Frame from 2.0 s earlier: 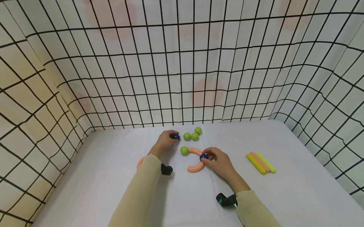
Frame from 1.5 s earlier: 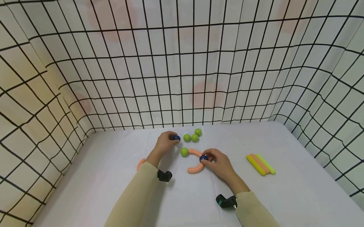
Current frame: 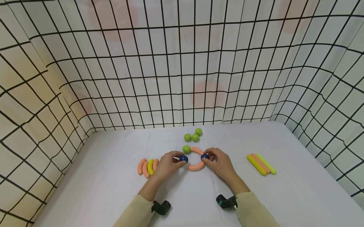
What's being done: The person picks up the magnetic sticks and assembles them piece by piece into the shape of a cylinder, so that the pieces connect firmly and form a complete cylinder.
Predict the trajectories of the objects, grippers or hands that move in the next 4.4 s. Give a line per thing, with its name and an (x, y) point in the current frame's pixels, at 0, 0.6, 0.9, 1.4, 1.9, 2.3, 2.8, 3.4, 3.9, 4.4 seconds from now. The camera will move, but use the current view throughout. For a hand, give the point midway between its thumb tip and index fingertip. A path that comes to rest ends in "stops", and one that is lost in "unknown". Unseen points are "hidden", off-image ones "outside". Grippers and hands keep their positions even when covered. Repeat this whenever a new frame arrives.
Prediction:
left hand: (188, 158) (188, 162) (188, 163) (188, 163) (189, 163) (189, 163) (187, 160) (167, 150) (145, 148) (145, 157)
right hand: (206, 156) (205, 155) (200, 162) (200, 167) (200, 167) (202, 156) stops

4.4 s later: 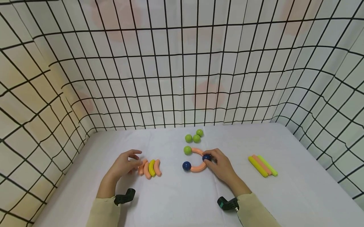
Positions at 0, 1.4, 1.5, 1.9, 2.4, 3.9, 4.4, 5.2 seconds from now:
curved pink magnetic stick: (142, 166) (140, 166) (140, 165) (140, 165) (140, 164) (152, 153) (166, 153) (178, 155)
left hand: (146, 158) (146, 160) (146, 161) (145, 161) (145, 159) (159, 149) (172, 148) (182, 152)

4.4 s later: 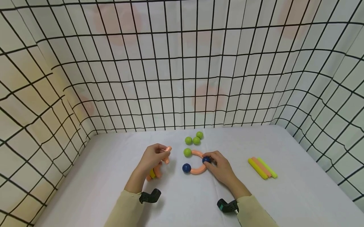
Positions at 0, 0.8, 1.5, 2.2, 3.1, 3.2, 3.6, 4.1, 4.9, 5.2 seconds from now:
curved pink magnetic stick: (166, 154) (178, 157) (181, 159) (182, 161) (182, 161) (182, 161) (181, 161) (185, 156) stops
left hand: (172, 150) (182, 153) (184, 155) (185, 157) (186, 158) (185, 158) (186, 156) (189, 163) stops

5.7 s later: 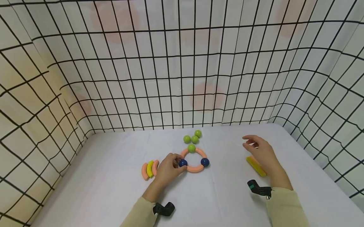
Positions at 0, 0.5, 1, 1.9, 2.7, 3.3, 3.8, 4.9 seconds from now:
straight lime green magnetic stick: (266, 166) (266, 166) (266, 165) (268, 162) (250, 145) (224, 138) (208, 136) (193, 137)
right hand: (245, 140) (261, 152) (262, 157) (264, 154) (251, 135) (226, 129) (211, 130) (195, 130)

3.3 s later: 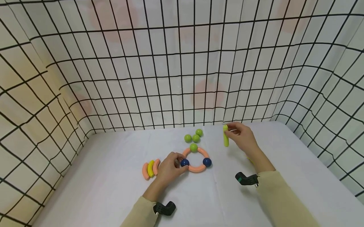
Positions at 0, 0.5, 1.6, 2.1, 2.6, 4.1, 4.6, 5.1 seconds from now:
straight lime green magnetic stick: (226, 136) (209, 135) (194, 136) stops
right hand: (228, 128) (212, 129) (196, 129) (196, 130) (196, 130) (231, 133) (247, 138) (256, 147)

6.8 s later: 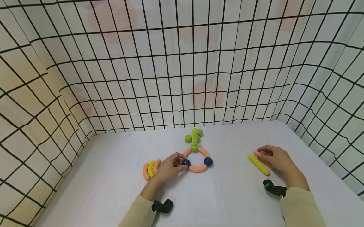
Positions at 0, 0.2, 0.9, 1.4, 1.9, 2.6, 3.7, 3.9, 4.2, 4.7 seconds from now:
straight pink magnetic stick: (264, 160) (264, 160) (264, 154) (257, 147) (246, 144) (226, 145) (193, 151) (189, 151) (186, 153) (185, 154)
right hand: (258, 152) (257, 153) (259, 146) (255, 138) (246, 136) (228, 138) (193, 145) (190, 146) (187, 147) (186, 148)

